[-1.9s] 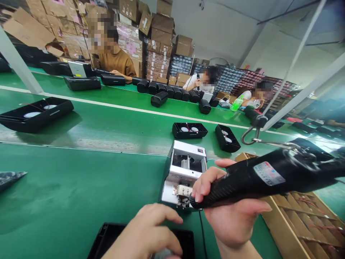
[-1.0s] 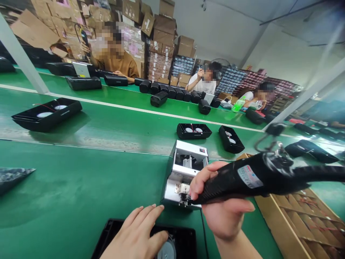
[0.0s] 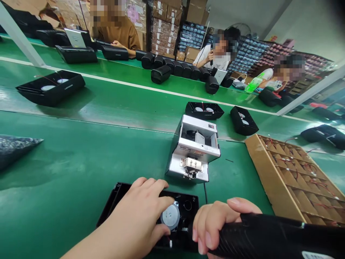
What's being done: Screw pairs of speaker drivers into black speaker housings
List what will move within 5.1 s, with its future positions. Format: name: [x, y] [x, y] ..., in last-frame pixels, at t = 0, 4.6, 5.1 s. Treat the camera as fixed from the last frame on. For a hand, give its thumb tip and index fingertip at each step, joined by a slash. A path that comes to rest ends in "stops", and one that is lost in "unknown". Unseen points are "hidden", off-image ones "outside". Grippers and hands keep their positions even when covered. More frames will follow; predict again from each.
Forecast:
black electric screwdriver: [275, 237] [271, 148] [231, 191]
black speaker housing with two drivers: [154, 217] hidden [144, 215]
right hand: [245, 233]/[214, 230] [338, 179]/[227, 136] [250, 190]/[220, 155]

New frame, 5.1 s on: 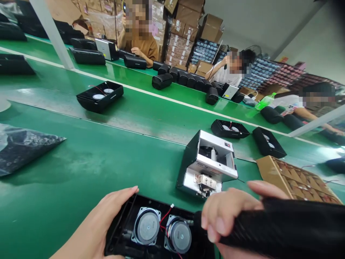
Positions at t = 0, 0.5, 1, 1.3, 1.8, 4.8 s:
black electric screwdriver: [280, 229] [237, 207] [235, 208] [231, 223] [214, 201] outside
black speaker housing with two drivers: [162, 230] [159, 230] [158, 231] [158, 231] [159, 231] [161, 238]
left hand: outside/[132, 194] outside/[135, 193] outside/[136, 192] outside/[136, 193] outside/[134, 191] outside/[143, 198]
right hand: [302, 233]/[264, 188] [265, 240]/[206, 177] [258, 250]/[205, 181] [230, 225]/[195, 195] [233, 258]/[182, 191] outside

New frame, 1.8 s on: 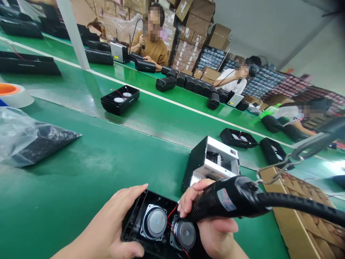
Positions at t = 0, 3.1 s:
black electric screwdriver: [224, 199] outside
left hand: outside/[144, 189] outside/[154, 195]
right hand: [242, 245]/[193, 190] outside

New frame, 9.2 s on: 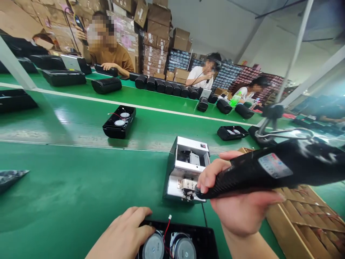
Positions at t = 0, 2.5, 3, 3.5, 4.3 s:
black electric screwdriver: [264, 169] hidden [247, 170] [235, 176] [164, 219]
black speaker housing with two drivers: [167, 243] [164, 255] [166, 250] [167, 252] [157, 256]
left hand: outside/[154, 241] outside/[144, 218] outside/[137, 217] outside/[134, 219] outside/[131, 222]

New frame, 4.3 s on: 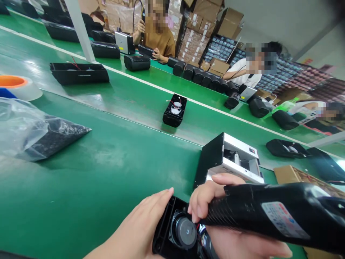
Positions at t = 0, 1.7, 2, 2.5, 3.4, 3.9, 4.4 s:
black electric screwdriver: [264, 212] outside outside outside [311, 161] [313, 171] hidden
black speaker housing with two drivers: [191, 234] hidden [198, 232] [196, 232] [196, 232] [208, 232] [208, 232]
right hand: outside/[219, 176] outside/[319, 162] outside/[303, 159] outside/[307, 162] outside/[285, 146] outside/[292, 151] unknown

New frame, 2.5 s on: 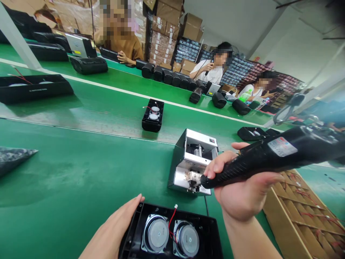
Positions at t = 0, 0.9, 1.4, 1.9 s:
black electric screwdriver: [267, 155] [239, 146] [242, 154] outside
black speaker housing with two drivers: [171, 235] [169, 235] [180, 231] [180, 231]
left hand: [143, 232]/[143, 206] [141, 254]/[139, 196] [178, 208]/[186, 199] [186, 193]/[187, 198]
right hand: [286, 174]/[234, 148] [267, 144]/[225, 136] [276, 147]/[229, 139] unknown

